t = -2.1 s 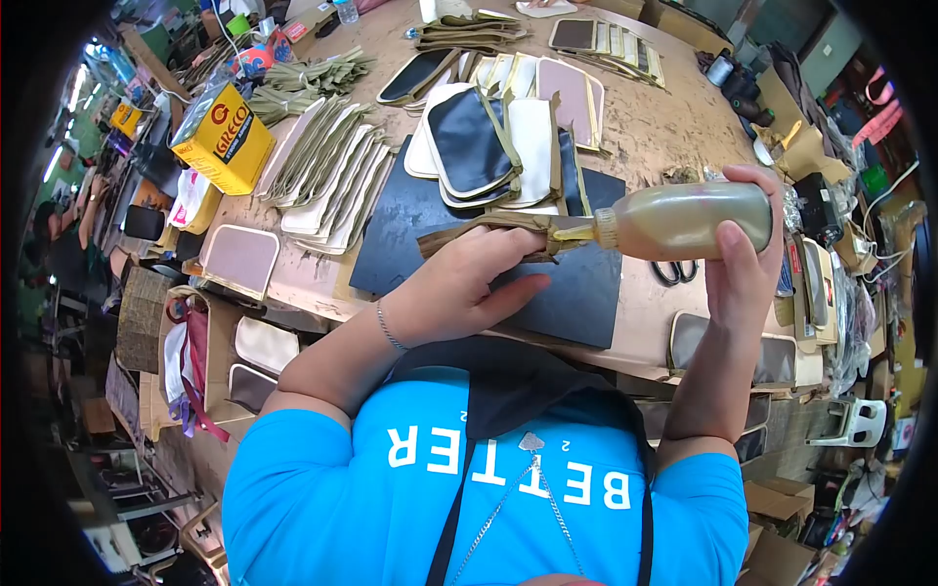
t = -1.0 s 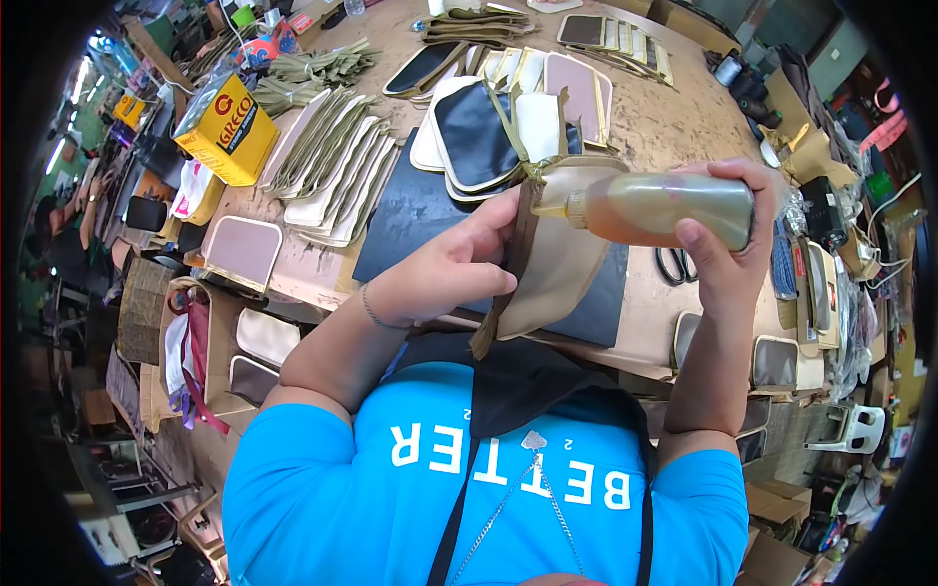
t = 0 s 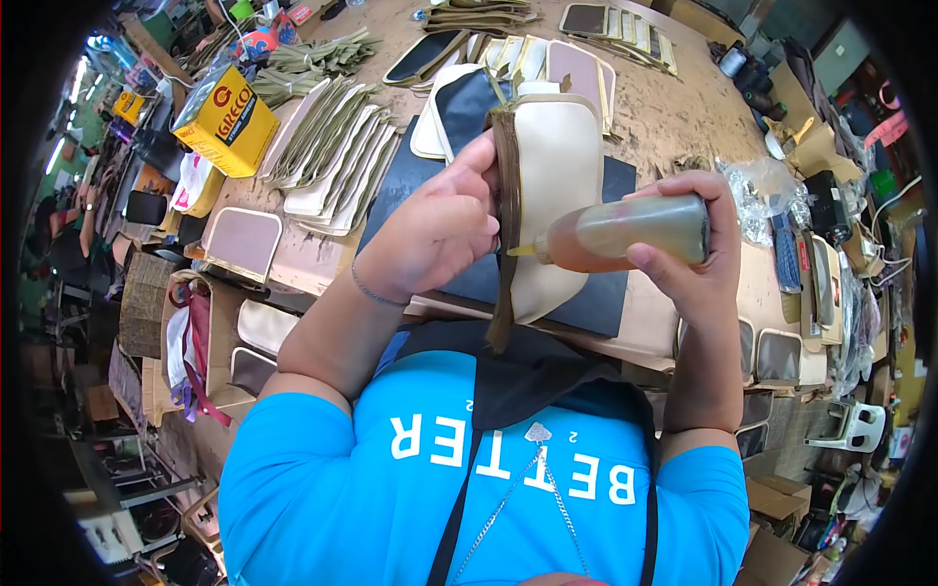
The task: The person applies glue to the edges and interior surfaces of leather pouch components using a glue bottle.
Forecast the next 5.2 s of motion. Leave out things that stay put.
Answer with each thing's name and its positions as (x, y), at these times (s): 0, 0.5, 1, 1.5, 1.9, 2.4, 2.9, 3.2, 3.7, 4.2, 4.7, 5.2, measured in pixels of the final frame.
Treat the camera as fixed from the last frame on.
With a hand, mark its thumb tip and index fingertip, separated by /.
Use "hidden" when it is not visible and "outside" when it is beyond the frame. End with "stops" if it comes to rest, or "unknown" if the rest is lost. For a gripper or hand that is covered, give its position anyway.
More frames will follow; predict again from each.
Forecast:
glue squeeze bottle: (623, 234) (604, 247) (599, 261) (601, 274) (608, 183) (699, 157) (718, 201) (712, 208) (755, 202) (723, 178) (707, 185) (681, 197)
brown and cream zipper pouch: (548, 202) (536, 185) (517, 171) (507, 157) (546, 190) (525, 189) (505, 197) (508, 199) (541, 165) (559, 179) (563, 182) (568, 214)
left hand: (496, 223)/(540, 138) (486, 194)/(527, 117) (470, 171)/(513, 98) (448, 144)/(483, 77) (495, 196)/(537, 151) (509, 208)/(510, 202) (482, 211)/(492, 205) (481, 210)/(491, 204) (521, 232)/(510, 205) (539, 258)/(540, 223) (538, 261)/(547, 221) (528, 265)/(562, 214)
right hand: (627, 249)/(665, 191) (605, 263)/(640, 203) (598, 276)/(624, 216) (607, 291)/(626, 226) (652, 153)/(612, 151) (741, 172)/(703, 148) (746, 189)/(763, 158) (736, 197)/(754, 162) (805, 233)/(811, 171) (751, 181)/(794, 159) (729, 186)/(772, 165) (704, 198)/(743, 168)

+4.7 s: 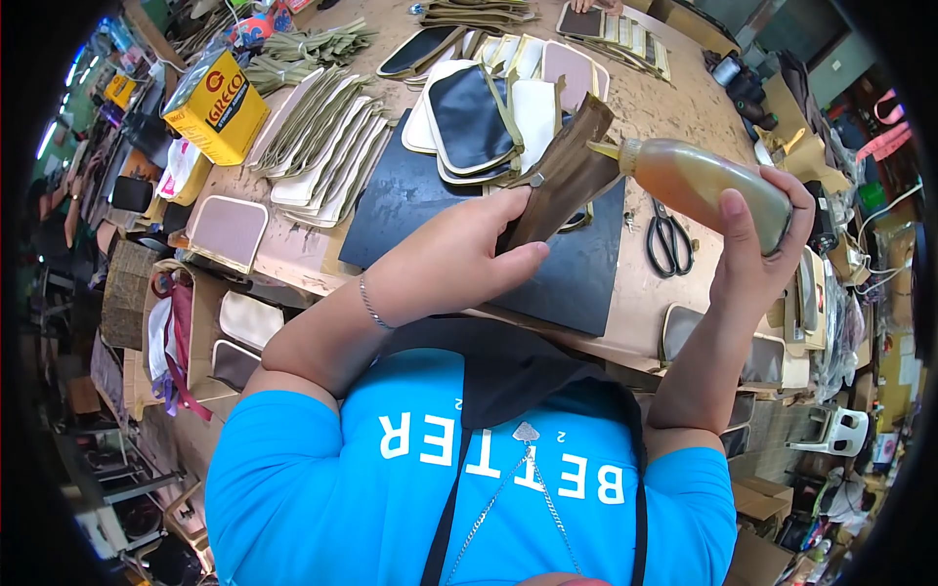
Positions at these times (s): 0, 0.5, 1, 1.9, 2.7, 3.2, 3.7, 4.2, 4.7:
glue squeeze bottle: (703, 188) (678, 198) (645, 216) (611, 261) (723, 213) (701, 187) (703, 191) (721, 193) (663, 196)
brown and cream zipper pouch: (560, 179) (564, 211) (554, 238) (533, 188) (538, 187) (535, 224) (542, 221) (451, 103) (365, 120)
left hand: (532, 256)/(541, 217) (523, 259)/(557, 210) (490, 265)/(562, 210) (472, 196)/(524, 156) (465, 236)/(514, 207) (458, 269)/(492, 244) (460, 267)/(495, 243) (454, 212)/(454, 181) (407, 185)/(407, 171)
right hand: (726, 189)/(767, 171) (700, 200)/(739, 173) (674, 208)/(695, 176) (619, 271)/(662, 212) (778, 232)/(790, 173) (729, 186)/(754, 138) (743, 197)/(759, 145) (780, 200)/(772, 155) (710, 185)/(716, 155)

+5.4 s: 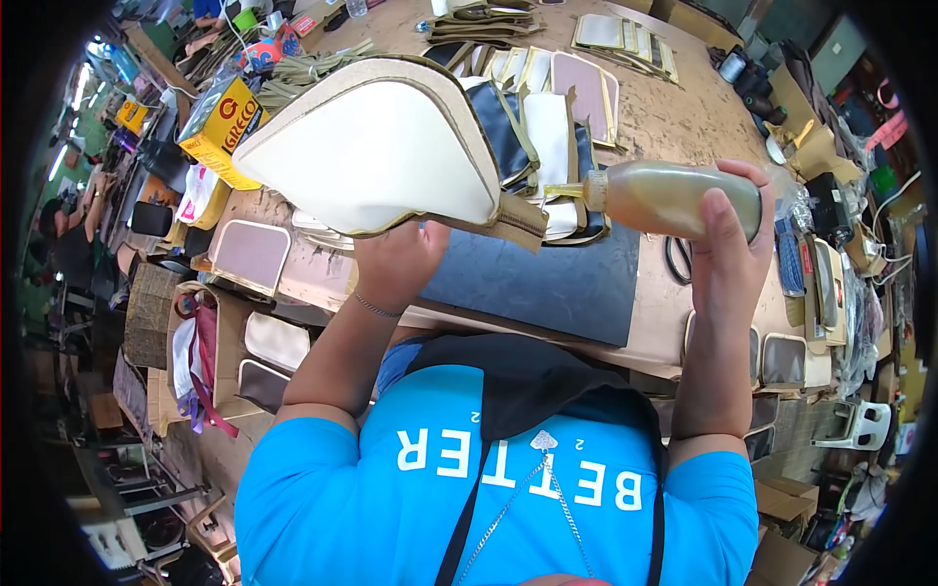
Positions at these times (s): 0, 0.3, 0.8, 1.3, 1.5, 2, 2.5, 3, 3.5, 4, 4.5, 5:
glue squeeze bottle: (674, 199) (668, 211) (660, 225) (667, 229) (640, 254) (737, 232) (736, 254) (742, 267) stops
brown and cream zipper pouch: (381, 149) (383, 148) (371, 141) (366, 134) (371, 126) (528, 82) (783, 167) (814, 236) (834, 288) (842, 329) (858, 384) (842, 345)
left hand: (426, 210)/(427, 196) (430, 207)/(429, 193) (431, 204)/(425, 186) (430, 199)/(422, 178) (433, 197)/(423, 173) (516, 213)/(490, 162) (643, 252)/(652, 180) (735, 259)/(739, 224) (777, 280)/(775, 283) (729, 277)/(728, 280) (662, 233)/(669, 236) (661, 229)/(665, 232)
right hand: (719, 192)/(724, 161) (707, 200)/(721, 167) (693, 231)/(723, 179) (704, 246)/(739, 194) (670, 266)/(707, 206) (741, 249)/(752, 261) (739, 270)/(747, 277) (745, 290)/(751, 270) (780, 318)/(779, 292) (854, 357)/(860, 339) (876, 371)/(874, 359) (857, 326)/(853, 327)

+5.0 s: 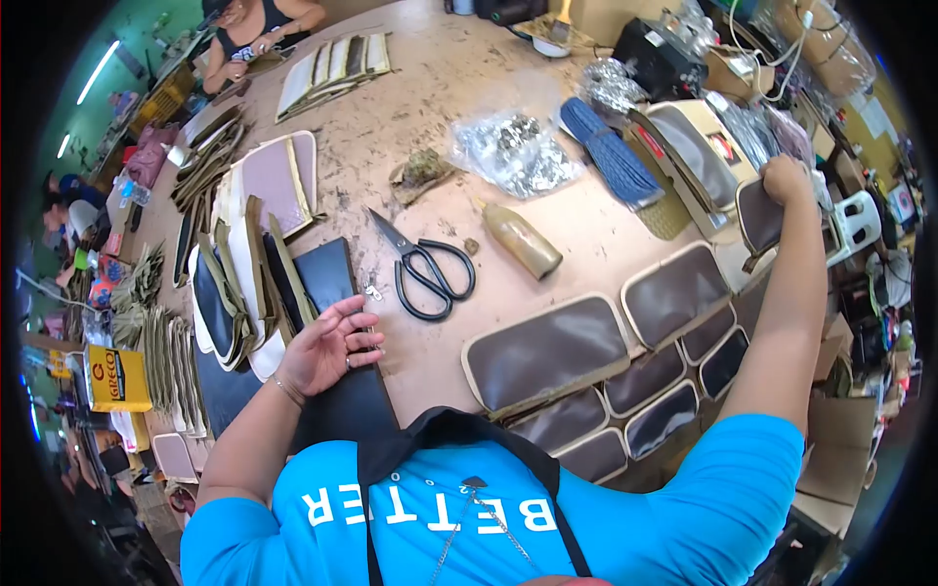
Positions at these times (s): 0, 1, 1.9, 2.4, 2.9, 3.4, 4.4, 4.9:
brown and cream zipper pouch: (761, 217) (744, 204) (709, 230) stops
black zipper pouch: (214, 300) (214, 300) (205, 294) (261, 402) (265, 411) (263, 357) (252, 428) (258, 437)
left hand: (331, 316)/(361, 299) (339, 315)/(364, 300) (223, 329)/(226, 309) (239, 392)/(227, 380) (246, 425)/(232, 406) (218, 403)/(209, 388) (234, 491)/(221, 483) (222, 488)/(221, 479)
right hand: (772, 177)/(768, 179) (776, 199)/(774, 191) (369, 355)/(368, 341) (245, 388)/(240, 364) (243, 395)/(233, 379) (285, 350)/(278, 341) (257, 441)/(254, 437) (259, 434)/(249, 435)

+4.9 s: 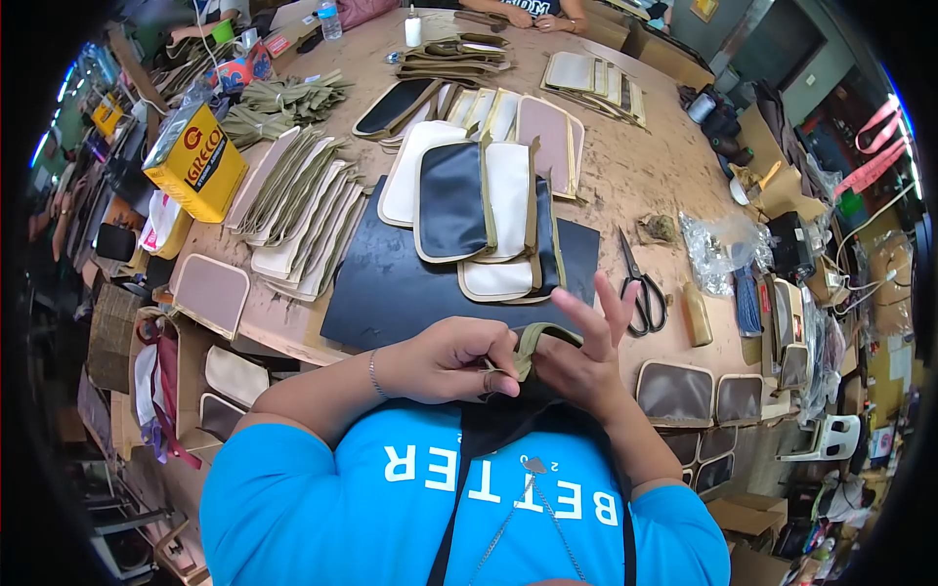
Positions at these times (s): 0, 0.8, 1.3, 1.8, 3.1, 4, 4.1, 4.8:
glue squeeze bottle: (695, 314) (695, 314) (695, 314) (695, 314) (716, 287) (678, 261) stops
black zipper pouch: (535, 355) (519, 401) (511, 393) (494, 330) (503, 213) (523, 279) (524, 279) (543, 296)
left hand: (511, 395)/(503, 384) (490, 434)/(487, 414) (473, 423)/(479, 408) (424, 300)/(422, 284) (464, 227)/(480, 185) (520, 318)/(535, 288) (521, 317)/(536, 286) (509, 334)/(547, 244)
right hand: (535, 351)/(541, 348) (522, 420)/(536, 416) (529, 400)/(522, 406) (563, 351)/(558, 346) (704, 312)/(723, 291) (712, 270)/(730, 205) (712, 273)/(730, 207) (693, 284)/(738, 213)

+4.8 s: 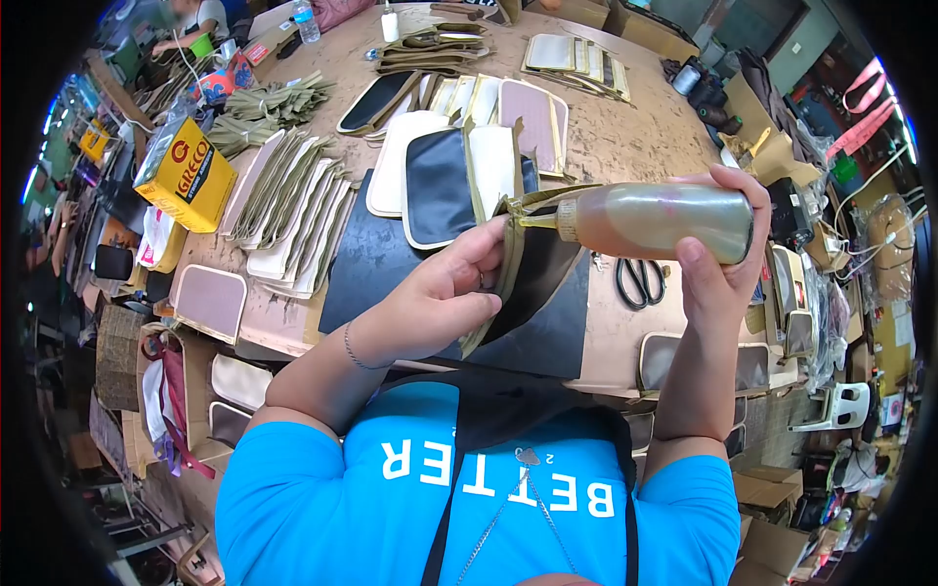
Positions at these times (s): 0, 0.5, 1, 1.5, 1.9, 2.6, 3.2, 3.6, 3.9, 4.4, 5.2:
glue squeeze bottle: (657, 223) (633, 245) (605, 265) (592, 278) (586, 294) (596, 302) (629, 235) (666, 237) (661, 234) (679, 243) (691, 252)
black zipper pouch: (531, 271) (535, 266) (523, 243) (507, 223) (500, 205) (485, 193) (579, 255) (607, 249) stops
stack of cream zipper pouches: (290, 211) (290, 211) (290, 211) (290, 211) (290, 211) (290, 211) (286, 205) (292, 210) (291, 211) (260, 162) (242, 57)
left hand: (496, 309)/(529, 216) (482, 307)/(519, 205) (463, 281)/(496, 181) (455, 234)/(479, 158) (436, 224)/(465, 146) (405, 192)/(436, 123) (370, 165)/(332, 140) (332, 235)/(305, 164) (323, 238)/(314, 168) (256, 181)/(250, 134) (225, 46)/(238, 51)
right hand: (678, 242)/(719, 168) (648, 261)/(686, 183) (613, 278)/(649, 209) (597, 294)/(627, 221) (588, 311)/(612, 241) (601, 315)/(617, 250) (665, 221)/(634, 199) (696, 233)/(665, 215) (692, 229)/(660, 213) (707, 243)/(680, 225) (721, 250)/(693, 237)

